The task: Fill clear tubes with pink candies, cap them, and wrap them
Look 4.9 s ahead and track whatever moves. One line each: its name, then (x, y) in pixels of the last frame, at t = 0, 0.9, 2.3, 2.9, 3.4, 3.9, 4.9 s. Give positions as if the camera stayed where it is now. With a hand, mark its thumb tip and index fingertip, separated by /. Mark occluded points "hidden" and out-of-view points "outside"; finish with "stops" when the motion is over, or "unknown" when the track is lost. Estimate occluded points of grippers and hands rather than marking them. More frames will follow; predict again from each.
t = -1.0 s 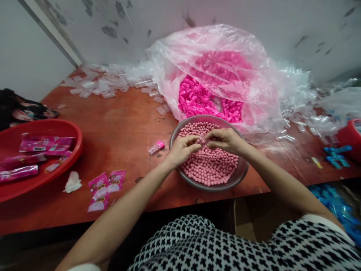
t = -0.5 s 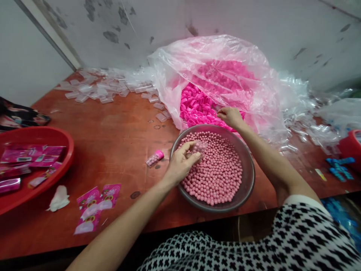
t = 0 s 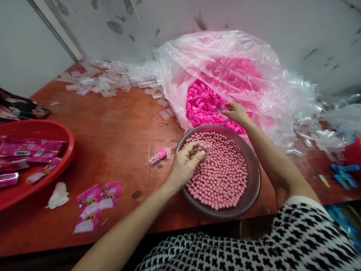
clear candy tube: (204, 147) (208, 153) (203, 151) (203, 149) (198, 146) (193, 149) (161, 165)
pink plastic cap: hidden (212, 147) (206, 144) (205, 141) (198, 137) (194, 141) (168, 160)
left hand: (207, 152)/(205, 145) (214, 162)/(215, 153) (208, 156)/(207, 151) (210, 153)/(205, 151) (201, 153)/(198, 146) (198, 154)/(200, 149) (162, 116)/(166, 116)
right hand: (222, 113)/(222, 108) (219, 159)/(210, 153) (205, 160)/(205, 137) (202, 158)/(203, 137) (194, 159)/(197, 128) (188, 160)/(192, 136) unknown

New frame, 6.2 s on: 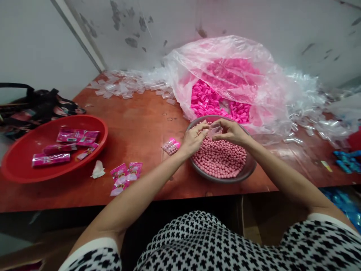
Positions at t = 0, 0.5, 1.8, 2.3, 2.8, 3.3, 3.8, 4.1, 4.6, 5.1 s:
clear candy tube: hidden (205, 141) (213, 133) (210, 131) (209, 131) (208, 131) (208, 132) (209, 132) stops
pink plastic cap: hidden hidden hidden hidden hidden (219, 115) (217, 121) (213, 131) (214, 130) (216, 133)
left hand: (207, 131)/(209, 126) (200, 131)/(202, 126) (217, 138)/(214, 133) (214, 132)/(212, 130) (213, 132)/(211, 131) (211, 129)/(209, 127) (210, 129)/(208, 126) (214, 133)/(211, 129) stops
right hand: (213, 137)/(212, 127) (208, 148)/(207, 144) (234, 117)/(231, 115) unknown

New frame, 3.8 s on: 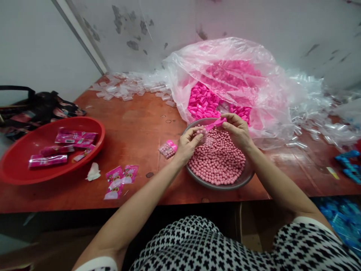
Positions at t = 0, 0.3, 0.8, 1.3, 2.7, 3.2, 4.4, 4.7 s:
clear candy tube: (204, 136) (205, 137) (206, 137) (206, 136) (205, 142) (201, 138) (161, 139) (161, 139)
pink plastic cap: (214, 124) (210, 135) (210, 134) (213, 137) (209, 139) (208, 133) (166, 135) (166, 136)
left hand: (206, 133)/(204, 130) (210, 137)/(208, 133) (208, 138)/(208, 133) (208, 137)/(209, 132) (207, 144)/(212, 144) (206, 138)/(209, 133) (163, 134)/(163, 132) (170, 131)/(171, 125)
right hand: (222, 124)/(220, 118) (213, 130)/(209, 124) (214, 136)/(210, 129) (213, 138)/(209, 129) (214, 143)/(205, 141) (221, 134)/(217, 130) (214, 143)/(208, 139) (206, 149)/(202, 150)

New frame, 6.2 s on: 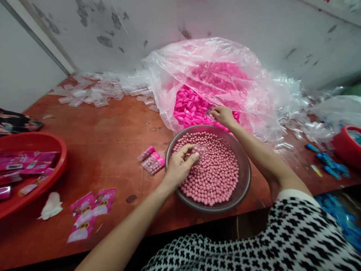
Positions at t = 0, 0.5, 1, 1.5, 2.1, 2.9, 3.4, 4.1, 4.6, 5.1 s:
clear candy tube: (199, 151) (199, 151) (190, 142) (197, 147) (201, 157) (206, 148) (202, 161) (181, 151) (143, 155) (137, 154)
pink plastic cap: hidden hidden (198, 136) (205, 149) (209, 154) (214, 143) (211, 155) (188, 144) (149, 150) (144, 148)
left hand: (202, 154)/(200, 149) (197, 153)/(198, 148) (192, 148)/(190, 141) (199, 154)/(197, 146) (205, 163)/(208, 155) (201, 158)/(205, 149) (201, 163)/(207, 158) (174, 157)/(178, 147) (142, 159)/(148, 154) (130, 156)/(137, 155)
right hand: (213, 112)/(211, 116) (205, 103)/(203, 103) (199, 138)/(199, 136) (206, 153)/(206, 142) (210, 165)/(211, 162) (222, 154)/(218, 150) (207, 159)/(205, 158) (198, 126)/(187, 143) (147, 117)/(146, 115) (145, 112)/(144, 109)

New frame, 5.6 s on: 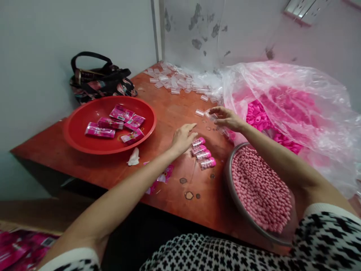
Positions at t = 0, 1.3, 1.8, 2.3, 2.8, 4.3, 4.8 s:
clear candy tube: (211, 115) (269, 165) (264, 165) (280, 172) (281, 172) (263, 171) (267, 178)
left hand: (196, 134)/(197, 125) (270, 177)/(267, 173) (271, 172)/(264, 164) (294, 180)/(282, 169) (301, 183)/(282, 167) (270, 160)/(265, 157) (261, 171)/(264, 167)
right hand: (215, 124)/(210, 113) (280, 161)/(274, 156) (277, 163)/(281, 149) (298, 166)/(291, 160) (295, 185)/(283, 172) (266, 185)/(262, 188) (268, 190)/(265, 180)

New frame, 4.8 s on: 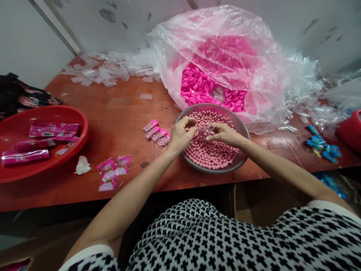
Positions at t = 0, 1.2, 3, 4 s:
clear candy tube: (205, 132) (203, 129) (196, 121) (203, 128)
left hand: (197, 128)/(199, 124) (209, 133)/(204, 130) (201, 121)/(200, 120) (207, 130)/(208, 123)
right hand: (206, 141)/(207, 134) (213, 143)/(211, 144) (212, 87)/(212, 83) (208, 127)/(204, 118)

